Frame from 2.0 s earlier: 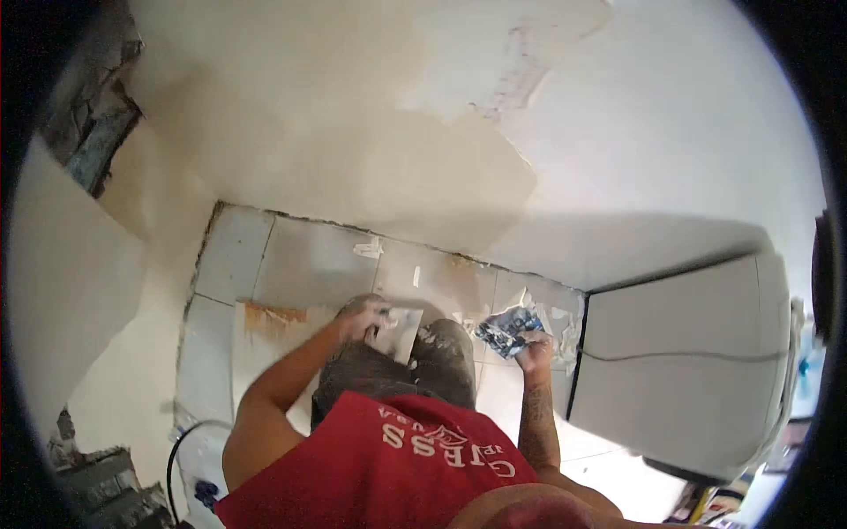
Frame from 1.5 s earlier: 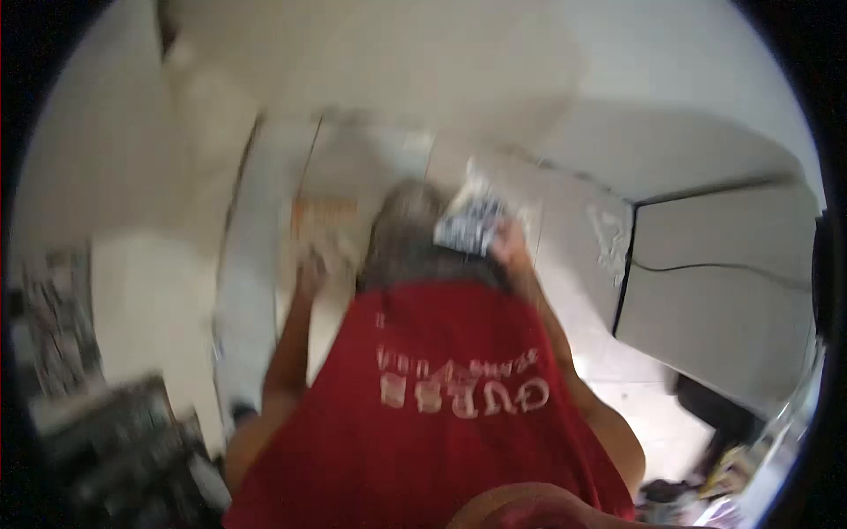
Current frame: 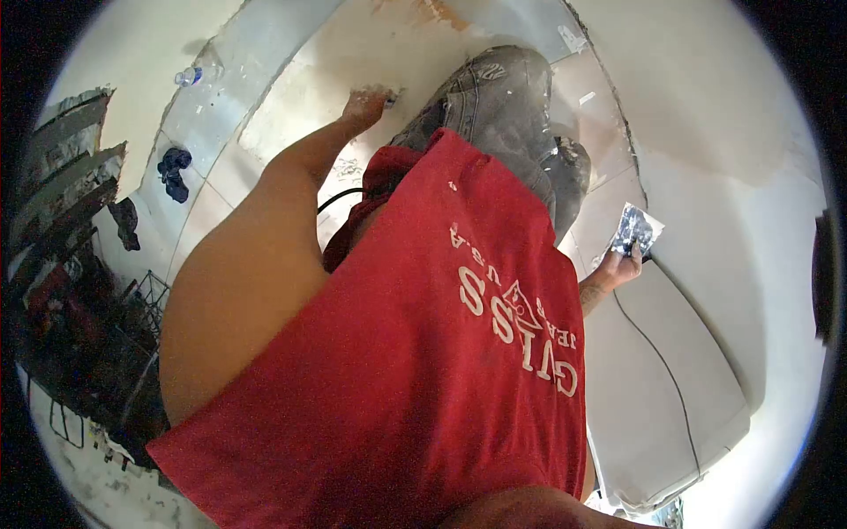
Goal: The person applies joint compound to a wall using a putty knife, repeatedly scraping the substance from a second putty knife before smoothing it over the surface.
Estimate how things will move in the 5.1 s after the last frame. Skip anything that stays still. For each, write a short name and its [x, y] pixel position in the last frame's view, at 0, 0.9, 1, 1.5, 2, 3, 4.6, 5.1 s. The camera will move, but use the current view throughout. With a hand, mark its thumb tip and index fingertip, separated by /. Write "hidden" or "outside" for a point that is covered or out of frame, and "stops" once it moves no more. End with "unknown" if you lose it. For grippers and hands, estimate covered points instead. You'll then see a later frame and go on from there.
silver putty knife blade: [390, 98] [344, 120] [358, 124] [373, 121] [366, 129] [577, 115] [577, 83] [553, 70]
dark blue putty knife blade: [637, 231] [509, 54] [430, 35] [372, 95] [358, 112] [718, 240] [632, 141] [555, 171]
left hand: [376, 99]/[388, 93] [343, 125]/[341, 127] [363, 129]/[361, 131] [391, 124]/[396, 128] [391, 136]/[381, 129] [572, 78]/[591, 96] [578, 62]/[591, 73] [547, 51]/[559, 61]
right hand: [633, 246]/[644, 232] [516, 45]/[519, 27] [434, 31]/[433, 20] [368, 106]/[366, 96] [373, 113]/[371, 105] [715, 272]/[730, 253] [614, 177]/[650, 144] [550, 193]/[570, 179]

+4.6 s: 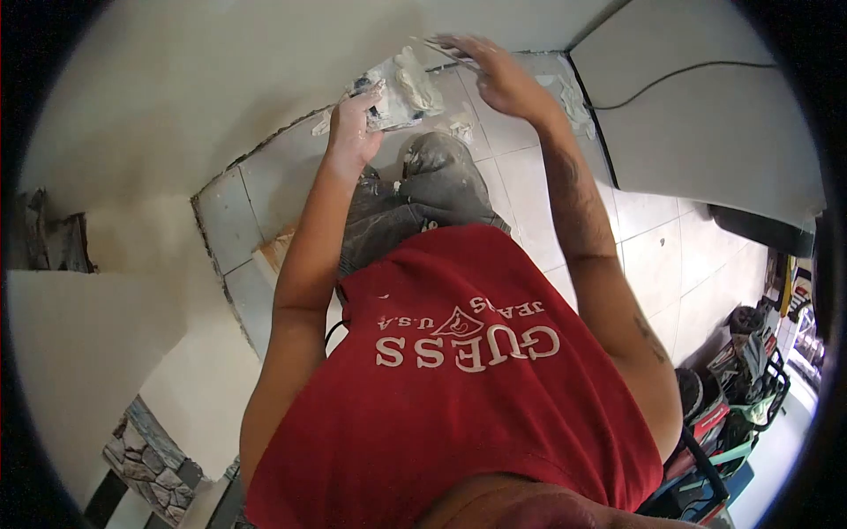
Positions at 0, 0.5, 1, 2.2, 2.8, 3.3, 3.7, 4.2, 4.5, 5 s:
silver putty knife blade: [398, 91] [389, 107] [394, 121] [428, 135] [442, 90] [447, 90] [452, 90] [456, 90] [489, 103] [487, 123]
dark blue putty knife blade: [447, 50] [492, 122] [500, 100] [475, 131] [533, 108] [528, 134] [520, 131] [519, 129] [520, 130] [511, 135]
left hand: [376, 89]/[388, 77] [369, 111]/[381, 100] [383, 135]/[387, 122] [425, 116]/[429, 119] [427, 93]/[430, 74] [437, 91]/[432, 71] [441, 93]/[436, 70] [445, 94]/[435, 71] [478, 120]/[477, 94] [465, 149]/[499, 121]
right hand: [488, 71]/[447, 34] [513, 132]/[502, 108] [511, 108]/[507, 91] [470, 123]/[455, 106] [530, 109]/[534, 90] [530, 137]/[532, 126] [525, 132]/[529, 122] [524, 129]/[526, 124] [528, 129]/[528, 122] [519, 132]/[516, 123]

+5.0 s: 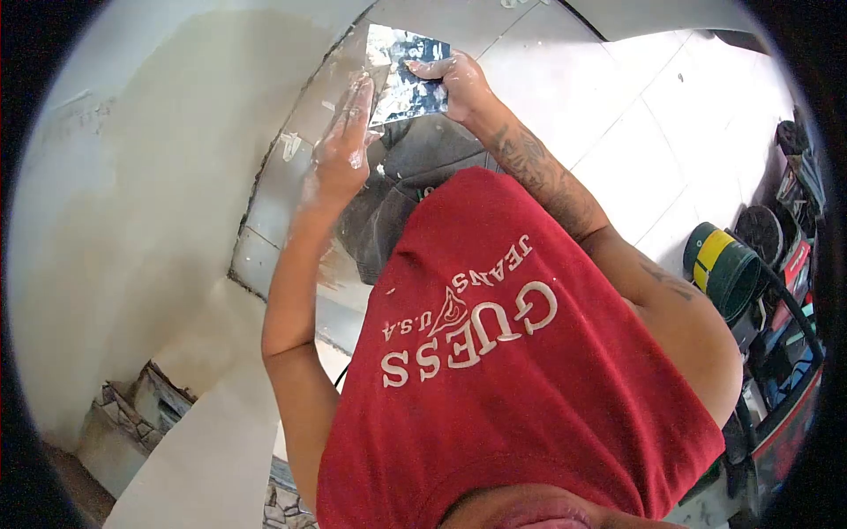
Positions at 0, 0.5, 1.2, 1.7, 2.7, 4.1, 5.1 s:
silver putty knife blade: [363, 93] [336, 104] [302, 120] [299, 131] [279, 126] [295, 182] [390, 158]
dark blue putty knife blade: [408, 74] [405, 64] [355, 43] [318, 111] [318, 109] [328, 80] [364, 98]
left hand: [365, 132]/[369, 84] [328, 146]/[332, 117] [291, 131]/[286, 114] [273, 148]/[272, 126] [265, 139]/[262, 128] [277, 203]/[276, 181] [373, 164]/[378, 149]
right hand: [413, 65]/[404, 57] [426, 58]/[413, 46] [373, 45]/[364, 25] [351, 137]/[292, 105] [361, 115]/[304, 102] [323, 57]/[291, 34] [380, 98]/[354, 95]

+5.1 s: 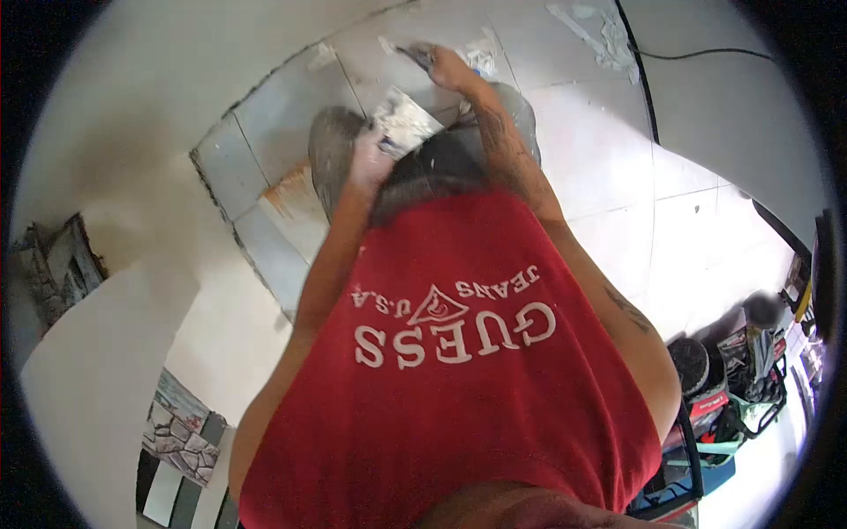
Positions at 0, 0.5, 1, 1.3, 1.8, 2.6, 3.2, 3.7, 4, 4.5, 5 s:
silver putty knife blade: [401, 123] [399, 129] [397, 127] [378, 116] [355, 155] [357, 92] [315, 74] [308, 30] [314, 42] [394, 67] [389, 70]
dark blue putty knife blade: [414, 56] [384, 84] [386, 115] [374, 91] [395, 146] [405, 132] [341, 83] outside outside [503, 37] [400, 46]
left hand: [382, 120]/[395, 109] [403, 155]/[397, 145] [390, 128]/[393, 125] [363, 120]/[367, 103] [288, 158]/[316, 129] [321, 91]/[333, 87] [285, 81]/[299, 66] [270, 38]/[289, 23] [279, 49]/[301, 34] [347, 62]/[371, 50] [351, 47]/[376, 47]
right hand: [429, 65]/[408, 48] [396, 89]/[384, 85] [398, 122]/[390, 116] [405, 97]/[373, 93] [428, 169]/[362, 153] [418, 150]/[369, 129] [363, 104]/[317, 80] [380, 14]/outside [375, 18]/outside [506, 72]/[511, 18] [448, 60]/[392, 35]

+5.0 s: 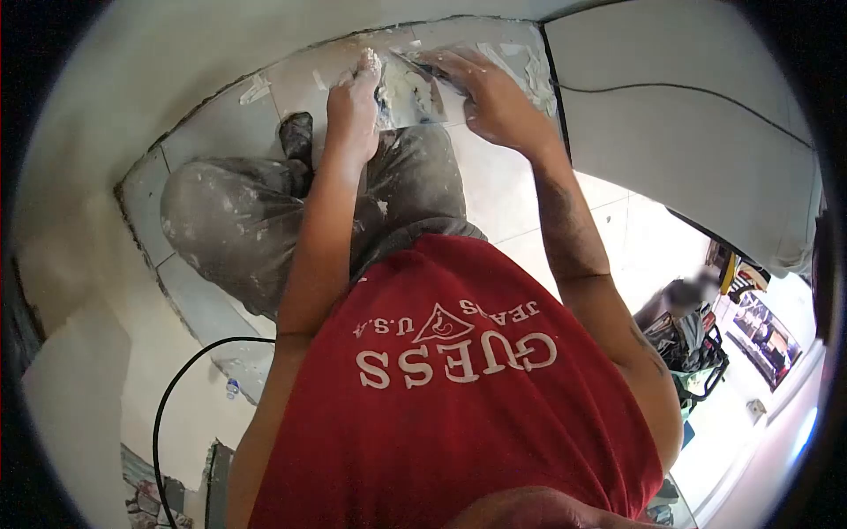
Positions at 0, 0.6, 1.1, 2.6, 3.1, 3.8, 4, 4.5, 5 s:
silver putty knife blade: [406, 93] [364, 92] [348, 96] [334, 6] [306, 12] [312, 13] [318, 13] [312, 19] [335, 19]
dark blue putty knife blade: [431, 70] [397, 101] [381, 112] [442, 30] [399, 54] [440, 24] [369, 37] [437, 41] [435, 46]
left hand: [373, 58]/[395, 65] [369, 46]/[368, 61] [368, 48]/[354, 59] [299, 8]/outside [274, 14]/[282, 3] [279, 15]/outside [293, 9]/[302, 2] [274, 13]/[293, 7] [286, 22]/[305, 9]
right hand: [476, 95]/[429, 56] [397, 105]/[379, 82] [383, 107]/[378, 86] [468, 64]/[446, 6] [431, 87]/[389, 44] [461, 55]/[431, 3] [394, 56]/[355, 13] [468, 67]/[424, 12] [468, 72]/[425, 31]

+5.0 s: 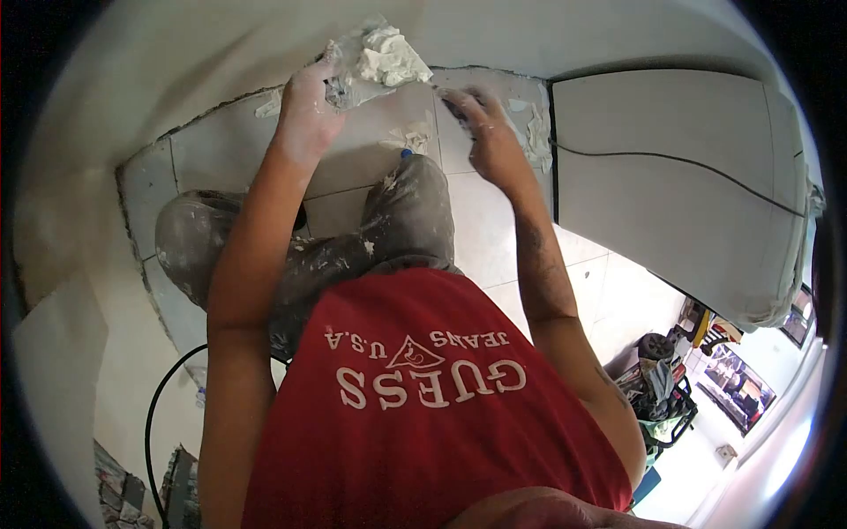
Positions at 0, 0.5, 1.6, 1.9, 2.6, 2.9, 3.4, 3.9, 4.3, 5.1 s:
silver putty knife blade: [375, 63] [363, 53] [392, 64] [388, 84] [421, 119] [408, 100] [497, 164] [426, 149] [415, 112] [389, 80]
dark blue putty knife blade: [458, 108] [397, 96] [540, 71] [441, 100] [456, 101] [467, 130] [579, 151] [477, 154] [464, 122] [399, 126]
left hand: [331, 56]/[349, 47] [348, 51]/[352, 41] [355, 48]/[375, 38] [368, 68]/[386, 65] [419, 87]/[428, 93] [432, 99]/[434, 106] [488, 148]/[498, 146] [437, 121]/[438, 131] [426, 91]/[425, 97] [402, 82]/[398, 86]
right hand: [482, 136]/[452, 94] [420, 124]/[390, 78] [535, 113]/[558, 47] [437, 126]/[434, 74] [492, 121]/[455, 94] [475, 138]/[462, 102] [591, 164]/[591, 151] [479, 176]/[478, 136] [470, 142]/[461, 110] [406, 127]/[406, 108]

